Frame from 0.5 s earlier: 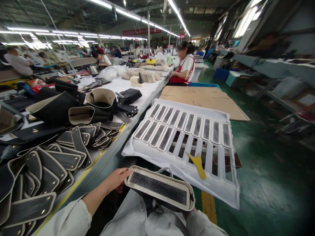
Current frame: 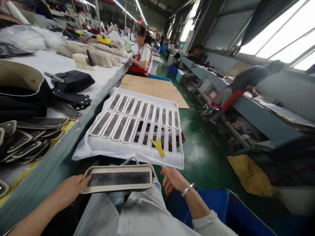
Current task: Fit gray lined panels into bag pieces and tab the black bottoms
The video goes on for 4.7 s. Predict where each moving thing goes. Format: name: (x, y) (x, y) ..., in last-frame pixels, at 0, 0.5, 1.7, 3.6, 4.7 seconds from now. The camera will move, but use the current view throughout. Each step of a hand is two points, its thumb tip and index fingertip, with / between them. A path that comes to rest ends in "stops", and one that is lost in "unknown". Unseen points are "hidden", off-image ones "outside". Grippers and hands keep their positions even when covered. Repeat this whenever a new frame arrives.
black bag piece with gray lined bottom panel: (120, 179) (116, 180) (121, 179) (117, 177) (113, 181)
left hand: (92, 176)/(83, 189) (91, 176)/(82, 189) (84, 176)/(78, 191) (121, 190)/(122, 171) (130, 186)/(138, 178)

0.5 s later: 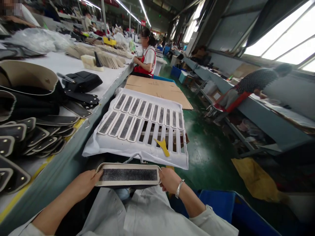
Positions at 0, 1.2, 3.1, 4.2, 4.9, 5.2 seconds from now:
left hand: (106, 170)/(98, 182) (101, 169)/(96, 183) (134, 185)/(135, 167) (141, 182)/(149, 174) (142, 183)/(149, 175) (144, 188)/(149, 176)

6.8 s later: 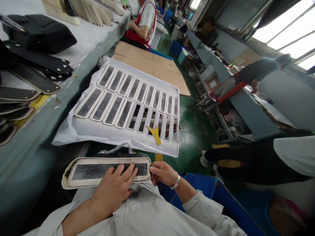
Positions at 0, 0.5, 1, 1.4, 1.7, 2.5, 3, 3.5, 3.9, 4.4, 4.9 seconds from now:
black bag piece with gray lined bottom panel: (107, 172) (114, 172) (114, 172) (116, 170) (117, 171) (113, 174) (118, 176) (118, 177) (120, 176) (119, 175) (113, 176)
left hand: (134, 190)/(138, 171) (126, 193)/(131, 167) (66, 170)/(67, 172) (78, 167)/(69, 167) (79, 168)/(70, 167) (85, 170)/(89, 151) (128, 165)/(140, 163) (137, 162)/(134, 168) (137, 164)/(137, 164) (135, 163)/(136, 164) (117, 163)/(121, 162)
right hand: (149, 168)/(152, 174) (145, 167)/(151, 173) (145, 168)/(151, 174) (143, 167)/(150, 173) (144, 167)/(151, 173) (148, 168)/(153, 161) (147, 162)/(145, 164) (147, 165)/(145, 168) (146, 165)/(148, 167) (138, 165)/(142, 162) (131, 164)/(125, 159)

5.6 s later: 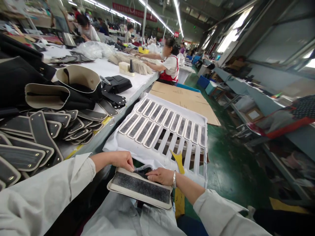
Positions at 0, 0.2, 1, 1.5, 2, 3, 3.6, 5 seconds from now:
left hand: (132, 172)/(134, 172) (130, 172)/(133, 172) (119, 170)/(124, 171) (123, 170)/(128, 172) (152, 206)/(156, 203) (153, 206)/(156, 205) (155, 206)/(155, 208) (141, 201)/(138, 201)
right hand: (148, 178)/(144, 177) (144, 177)/(140, 177) (124, 169)/(124, 176) (160, 181)/(154, 178) (168, 213)/(167, 207) (169, 212)/(166, 213) (169, 212)/(167, 216) (160, 222)/(156, 207)

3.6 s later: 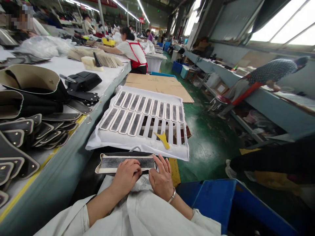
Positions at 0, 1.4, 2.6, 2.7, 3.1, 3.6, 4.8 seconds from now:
left hand: (140, 170)/(140, 172) (127, 171)/(125, 172) (110, 166)/(109, 170) (108, 167)/(108, 170) (96, 167)/(98, 169) (95, 168)/(97, 168) (106, 171)/(113, 153)
right hand: (152, 171)/(151, 174) (146, 180)/(141, 171) (123, 178)/(120, 169) (121, 178)/(118, 169) (114, 178)/(110, 169) (103, 177)/(100, 167) (117, 175)/(119, 153)

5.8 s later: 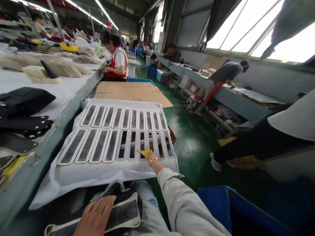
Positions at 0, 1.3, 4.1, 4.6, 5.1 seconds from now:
black bag piece with gray lined bottom panel: (96, 218) (92, 230) outside outside (89, 232)
yellow plastic scraper: (146, 153) hidden hidden hidden (159, 213)
left hand: (112, 230)/(115, 200) (129, 229)/(128, 195) (129, 213)/(124, 218) unknown

